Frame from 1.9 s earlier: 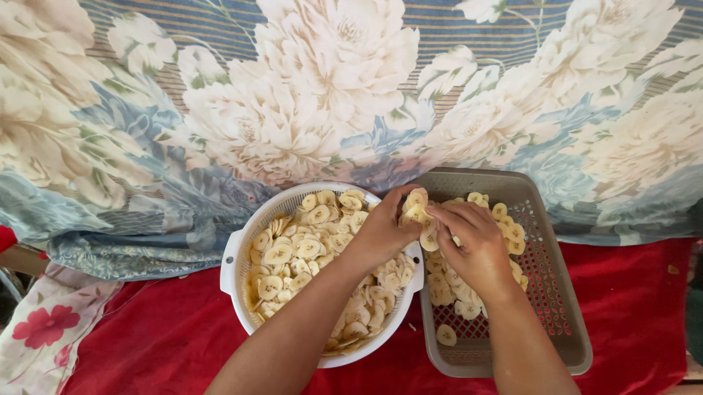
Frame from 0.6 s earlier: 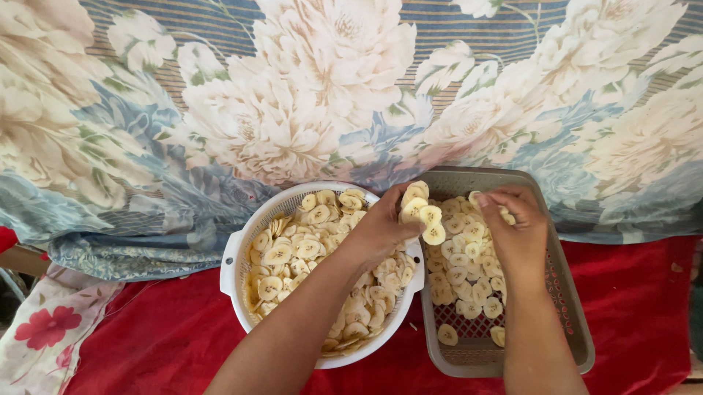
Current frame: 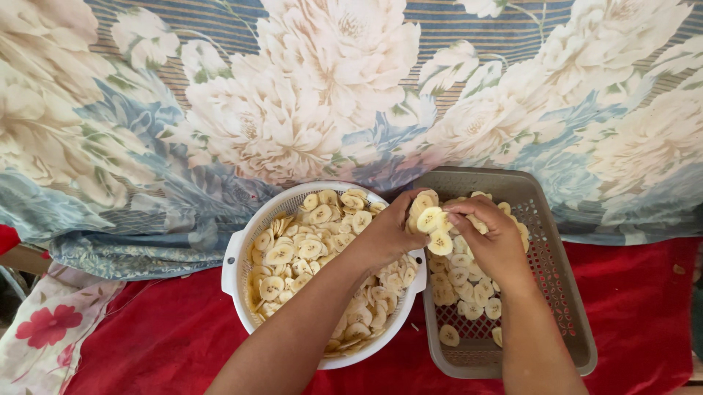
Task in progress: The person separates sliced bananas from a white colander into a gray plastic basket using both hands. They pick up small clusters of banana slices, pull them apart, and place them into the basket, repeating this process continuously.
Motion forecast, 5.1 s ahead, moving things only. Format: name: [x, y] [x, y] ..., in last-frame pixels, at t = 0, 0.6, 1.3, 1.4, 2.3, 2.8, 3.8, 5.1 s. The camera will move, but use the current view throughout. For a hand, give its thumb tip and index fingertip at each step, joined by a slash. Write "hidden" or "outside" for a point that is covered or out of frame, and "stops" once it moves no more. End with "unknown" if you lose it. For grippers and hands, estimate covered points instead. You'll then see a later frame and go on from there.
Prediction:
clump of banana slices: [429, 219] [406, 194] [403, 190] [405, 192] [411, 195] [418, 208] [425, 216] [427, 217]
left hand: [431, 239]/[430, 195] [412, 204]/[403, 177] [409, 201]/[404, 175] [417, 204]/[405, 175] [426, 210]/[414, 179] [409, 196]/[422, 184] [426, 222]/[435, 204] [430, 221]/[436, 215]
right hand: [452, 218]/[448, 209] [494, 199]/[502, 186] [447, 218]/[446, 202] [443, 219]/[441, 206] [448, 219]/[448, 203] [486, 201]/[496, 191] [477, 205]/[476, 193] [448, 217]/[446, 204]

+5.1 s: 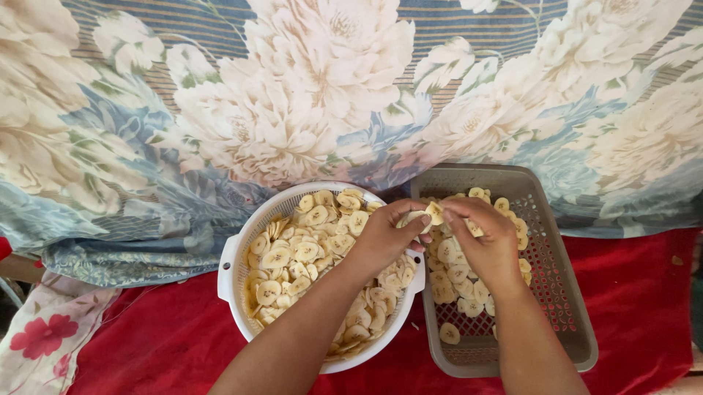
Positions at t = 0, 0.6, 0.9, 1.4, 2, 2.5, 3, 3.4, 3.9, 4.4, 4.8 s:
clump of banana slices: [424, 216] [418, 221] [419, 218] [420, 217] [420, 216] [409, 230] [413, 219] [416, 224] [419, 222] [420, 224] [413, 224]
left hand: [427, 220]/[432, 214] [425, 215]/[433, 208] [418, 216]/[427, 197] [423, 223]/[429, 202] [421, 229]/[425, 195] [414, 210]/[424, 199] [407, 228]/[407, 186] [414, 228]/[413, 187] [426, 218]/[421, 192] [423, 220]/[420, 199] [405, 211]/[407, 192]
right hand: [445, 216]/[443, 203] [465, 208]/[462, 197] [456, 215]/[457, 201] [433, 231]/[430, 207] [498, 195]/[502, 185] [489, 197]/[485, 205] [420, 237]/[418, 216] [433, 228]/[429, 209] [440, 218]/[435, 203] [467, 205]/[465, 194] [472, 203]/[470, 196]

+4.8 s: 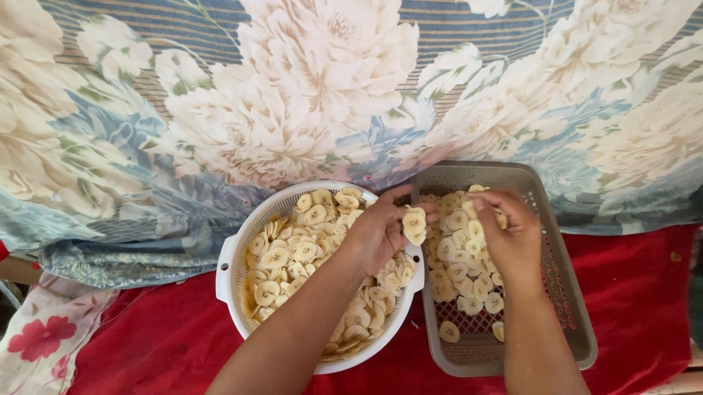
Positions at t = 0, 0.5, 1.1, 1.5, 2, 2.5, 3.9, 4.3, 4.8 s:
stack of banana slices: hidden hidden hidden hidden hidden hidden hidden [319, 208] [420, 197]
left hand: [406, 210]/[408, 191] [412, 232]/[404, 186] [414, 236]/[409, 182] [413, 237]/[419, 189] [418, 241]/[428, 184] [399, 194]/[416, 198] [288, 226]/[288, 224] [309, 208]/[311, 198] [405, 195]/[410, 187]
right hand: [474, 203]/[472, 195] [426, 239]/[421, 218] [437, 223]/[436, 207] [479, 206]/[476, 195] [440, 220]/[440, 217] [480, 205]/[476, 201] [505, 195]/[508, 188] [453, 211]/[450, 200] [438, 221]/[436, 200]

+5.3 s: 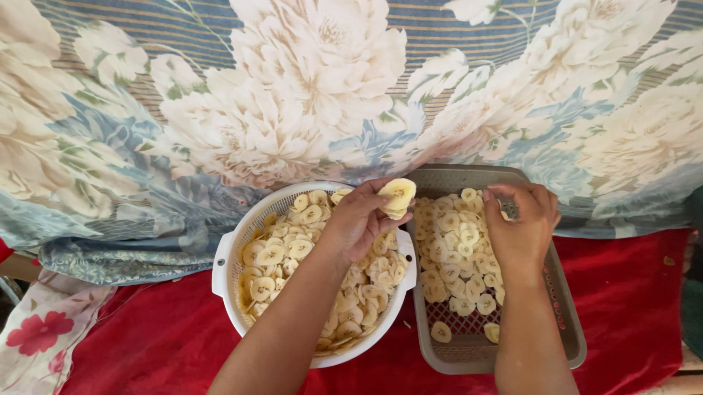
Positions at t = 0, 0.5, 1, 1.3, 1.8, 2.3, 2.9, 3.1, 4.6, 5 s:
stack of banana slices: [397, 197] [406, 201] [407, 208] [410, 216] [414, 212] [418, 215] [421, 211] [420, 213] [419, 221] [416, 218]
left hand: [388, 196]/[396, 182] [405, 217]/[411, 191] [404, 222]/[409, 194] [406, 220]/[415, 198] [406, 214]/[416, 193] [410, 213]/[421, 195] [422, 224]/[427, 194] [420, 220]/[425, 195] [415, 218]/[426, 206] [406, 209]/[417, 201]
right hand: [489, 198]/[494, 194] [413, 221]/[412, 202] [417, 227]/[415, 202] [427, 219]/[426, 202] [489, 195]/[489, 183] [426, 226]/[426, 205] [434, 217]/[433, 209] [436, 214]/[433, 209] [431, 223]/[433, 211] [437, 224]/[442, 216]

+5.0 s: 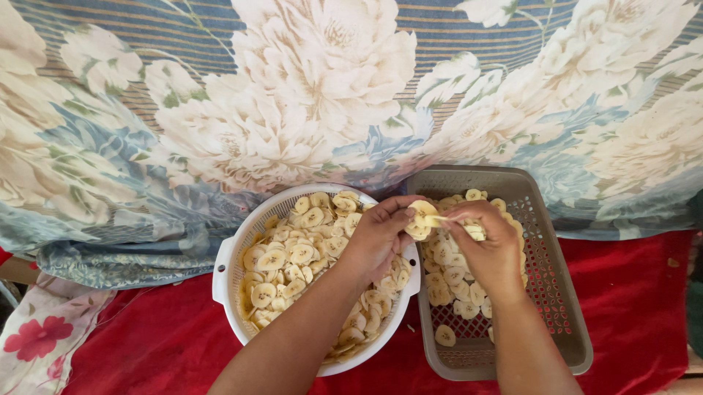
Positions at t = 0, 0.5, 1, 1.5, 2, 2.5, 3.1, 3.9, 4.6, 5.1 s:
stack of banana slices: [422, 219] [424, 222] [424, 234] [417, 219] [425, 228] [424, 220] [426, 225] [421, 222] [421, 215] [428, 218]
left hand: [411, 210]/[422, 201] [419, 213]/[424, 213] [421, 219]/[427, 223] [406, 209]/[414, 212] [420, 214]/[428, 217] [416, 226]/[414, 186] [420, 226]/[420, 194] [414, 227]/[409, 183] [415, 220]/[405, 181] [419, 223]/[407, 183]
right hand: [444, 225]/[450, 217] [435, 223]/[439, 205] [446, 229]/[442, 218] [467, 218]/[469, 210] [434, 228]/[431, 209] [435, 228]/[439, 207] [463, 210]/[469, 200] [430, 234]/[424, 217] [459, 214]/[458, 199] [472, 205]/[469, 193]

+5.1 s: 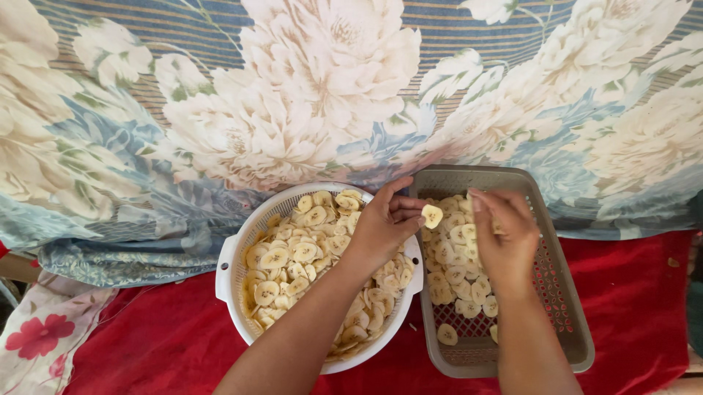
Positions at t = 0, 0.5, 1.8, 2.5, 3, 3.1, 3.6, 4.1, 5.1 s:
small stack of banana slices: hidden hidden [345, 185] [434, 205] [432, 210] [429, 209] [431, 203] [436, 203] [427, 202]
left hand: [421, 221]/[410, 181] [422, 211]/[414, 179] [342, 193]/[341, 168] [429, 214]/[434, 199] [430, 218]/[432, 203] [428, 216]/[430, 203] [422, 207]/[426, 195] [434, 221]/[438, 202] [415, 205]/[419, 197]
right hand: [474, 203]/[471, 191] [467, 209]/[463, 198] [468, 210]/[469, 201] [441, 221]/[445, 203] [440, 225]/[445, 203] [442, 224]/[444, 203] [453, 211]/[456, 199] [440, 216]/[447, 196] [483, 201]/[485, 188]

